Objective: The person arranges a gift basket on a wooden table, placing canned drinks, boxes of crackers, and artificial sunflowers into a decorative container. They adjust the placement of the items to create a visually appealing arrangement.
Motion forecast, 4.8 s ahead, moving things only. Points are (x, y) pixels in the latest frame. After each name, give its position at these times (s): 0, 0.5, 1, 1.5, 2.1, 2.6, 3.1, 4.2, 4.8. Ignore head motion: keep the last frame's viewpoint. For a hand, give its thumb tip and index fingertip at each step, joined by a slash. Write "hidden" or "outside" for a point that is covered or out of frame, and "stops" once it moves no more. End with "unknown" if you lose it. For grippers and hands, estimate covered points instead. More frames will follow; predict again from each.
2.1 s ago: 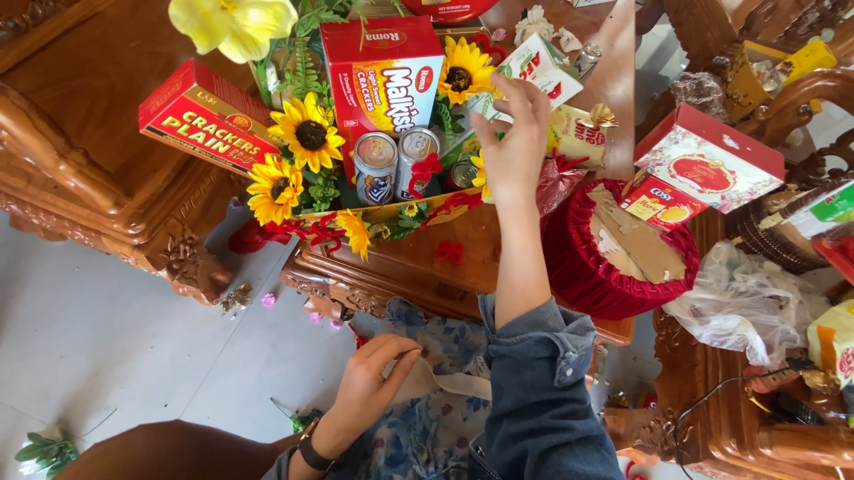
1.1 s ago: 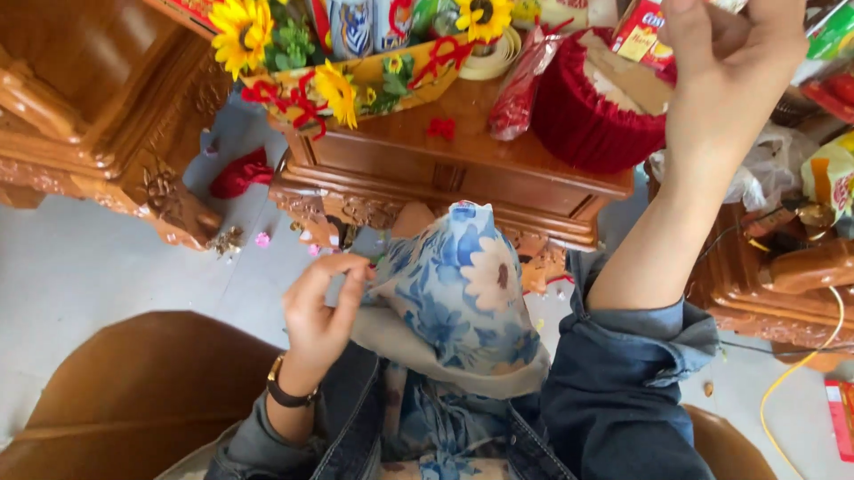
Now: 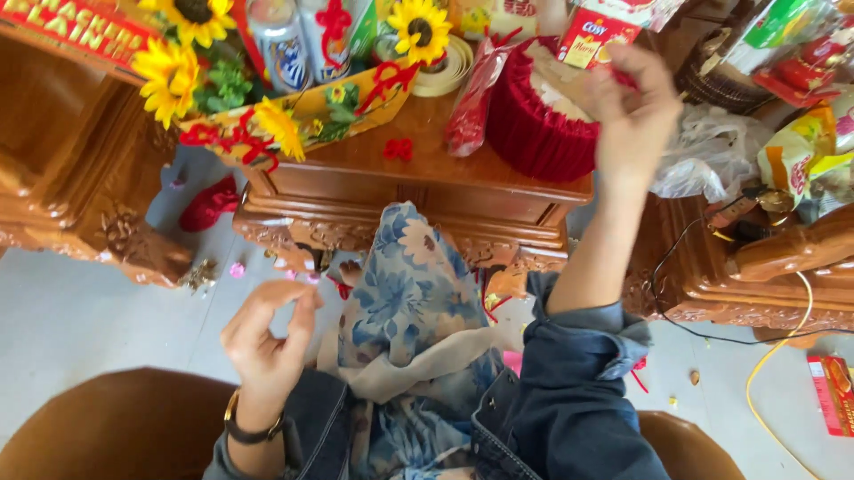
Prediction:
left hand: (302, 296)/(310, 299) (331, 230)/(337, 233) (344, 211)/(348, 214) (370, 217)/(375, 219) (400, 224)/(404, 225) (466, 133)/(457, 104) (464, 146)/(454, 102) (464, 269)/(477, 258) (413, 255)/(411, 259)
right hand: (599, 69)/(608, 49) (493, 35)/(496, 21) (416, 19)/outside (455, 14)/outside outside outside unknown

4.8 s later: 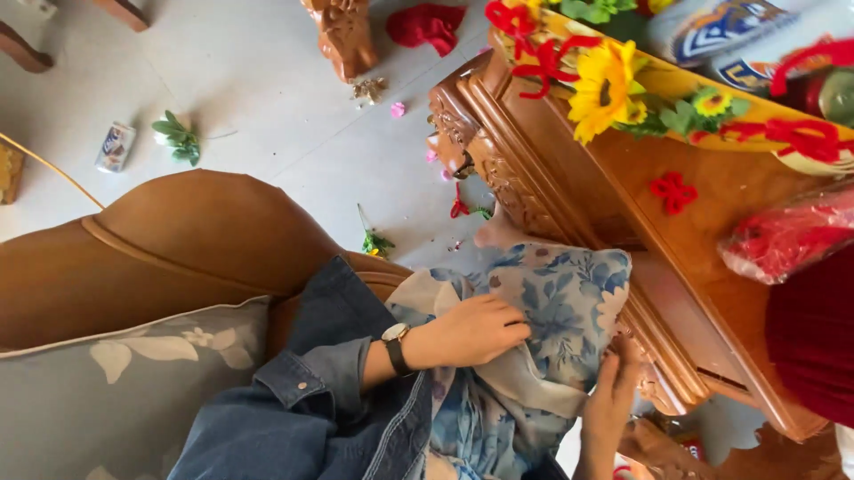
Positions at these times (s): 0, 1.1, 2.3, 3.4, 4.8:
small artificial sunflower: (772, 89) (772, 89) (772, 89) (788, 105) (584, 233)
left hand: (519, 336)/(513, 337) (702, 296)/(712, 294) (586, 335)/(580, 342) (613, 273)/(628, 241) (560, 260)/(557, 230)
right hand: (615, 362)/(622, 341) (559, 364)/(551, 357) (554, 377)/(563, 358) (746, 148)/(815, 127) (789, 216)/(794, 169)

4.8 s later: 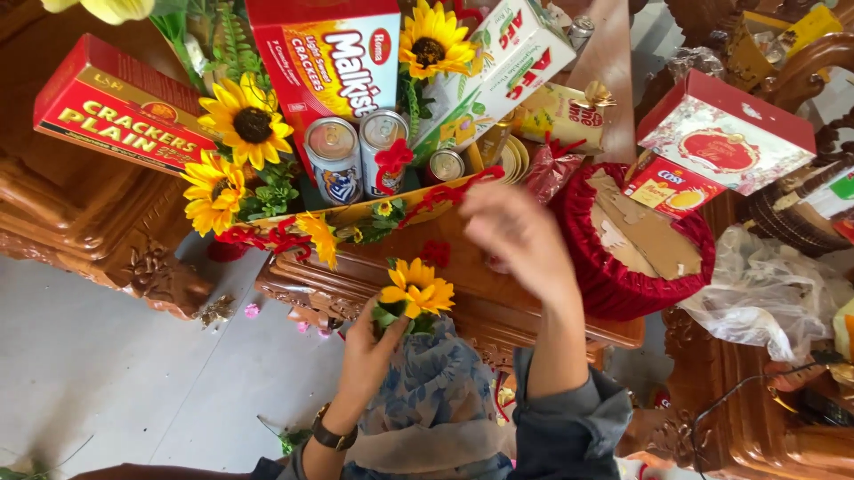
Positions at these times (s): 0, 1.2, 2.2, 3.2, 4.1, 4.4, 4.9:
green and white AFC cracker box: (491, 77) (504, 72) (798, 126) (775, 183) (821, 82) (804, 81) (818, 75)
small artificial sunflower: (416, 289) (478, 221) stops
large artificial sunflower: (431, 47) (431, 47) (464, 166) (468, 118) (478, 83) (516, 60) (571, 26)
left hand: (404, 317)/(398, 296) (492, 180)/(475, 140) (461, 193)/(441, 188) (449, 160)/(455, 126) (452, 113)/(468, 89) (484, 96)/(504, 59) (538, 79)/(565, 21)
right hand: (473, 227)/(468, 200) (555, 50)/(525, 32) outside (810, 167)/outside (741, 24)/outside (741, 41)/outside (798, 44)/outside

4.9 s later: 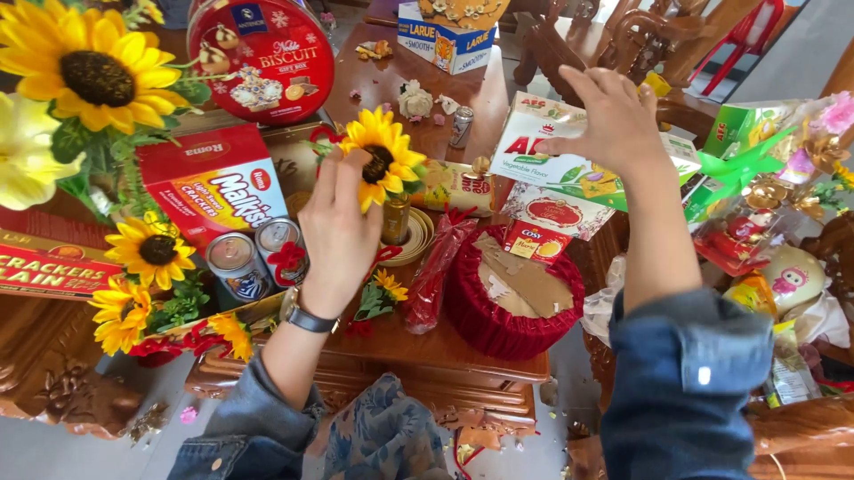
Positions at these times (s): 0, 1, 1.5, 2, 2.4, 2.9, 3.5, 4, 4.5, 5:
large artificial sunflower: (378, 159) (411, 270) (413, 263) stops
red Coca-Cola can: (346, 251) (346, 251) (346, 251) (346, 251) (340, 253) (342, 247) (449, 222) (529, 272) (523, 273) (521, 275)
left hand: (369, 191)/(367, 160) (475, 307)/(465, 229) unknown
right hand: (536, 150)/(559, 76) (404, 279)/(417, 269) (410, 275)/(425, 259) (365, 247)/(390, 218) (321, 261)/(333, 231) (329, 265)/(339, 238) (431, 224)/(468, 190) (511, 273)/(540, 245) (495, 274)/(555, 238) (372, 259)/(418, 214)

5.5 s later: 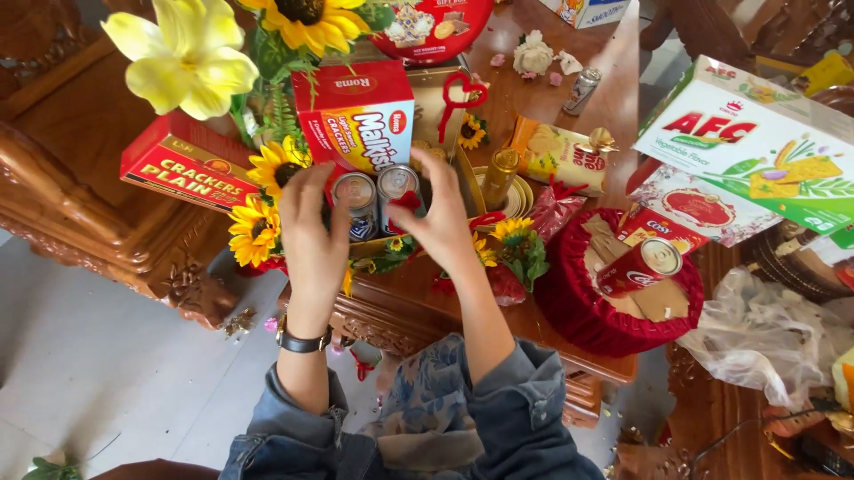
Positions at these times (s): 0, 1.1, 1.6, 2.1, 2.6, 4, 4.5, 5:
silver Larue can with red bow: (399, 197) (440, 185) (731, 310) (716, 262) (721, 259) (729, 254) stops
blue and silver Tiger can: (355, 205) (351, 195) (348, 200) (350, 202) (352, 197) (661, 358) (730, 311) (726, 313)
left hand: (343, 194)/(331, 162) (377, 216)/(349, 181) (382, 215)/(344, 181) (385, 214)/(347, 184) (387, 211)/(350, 176) (654, 398)/(654, 332) (560, 366)/(562, 339) (549, 355)/(550, 329)
right hand: (379, 204)/(415, 146) (425, 195)/(474, 155) (706, 310)/(808, 298) (707, 255)/(766, 243) (707, 246)/(774, 240) (612, 364)/(663, 348) (692, 313)/(738, 303) (673, 313)/(717, 313)

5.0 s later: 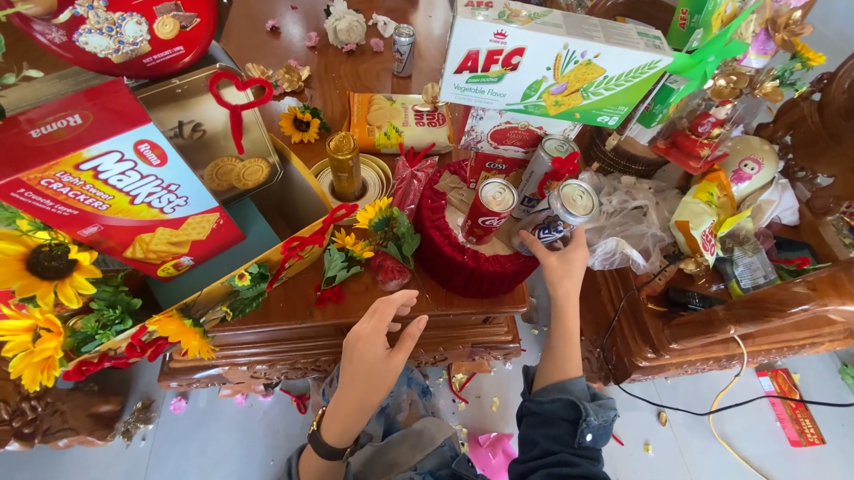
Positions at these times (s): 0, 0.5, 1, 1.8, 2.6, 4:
blue and silver Tiger can: (560, 216) (540, 207) (534, 205) (511, 211) stops
red Roma Malkist cracker box: (117, 184) (117, 184) (117, 184) (117, 184) (150, 174) (148, 196)
red Plain Crackers box: outside outside outside outside outside (71, 221)
left hand: (420, 321)/(416, 295) (422, 321)/(418, 295) (418, 324)/(414, 299) (256, 323)/(269, 312) (141, 328)/(134, 317) (10, 266)/outside
right hand: (523, 233)/(557, 217) (514, 230)/(551, 205) (509, 232)/(545, 209) (184, 179)/(183, 124) (151, 142)/(138, 76) (179, 238)/(165, 136)

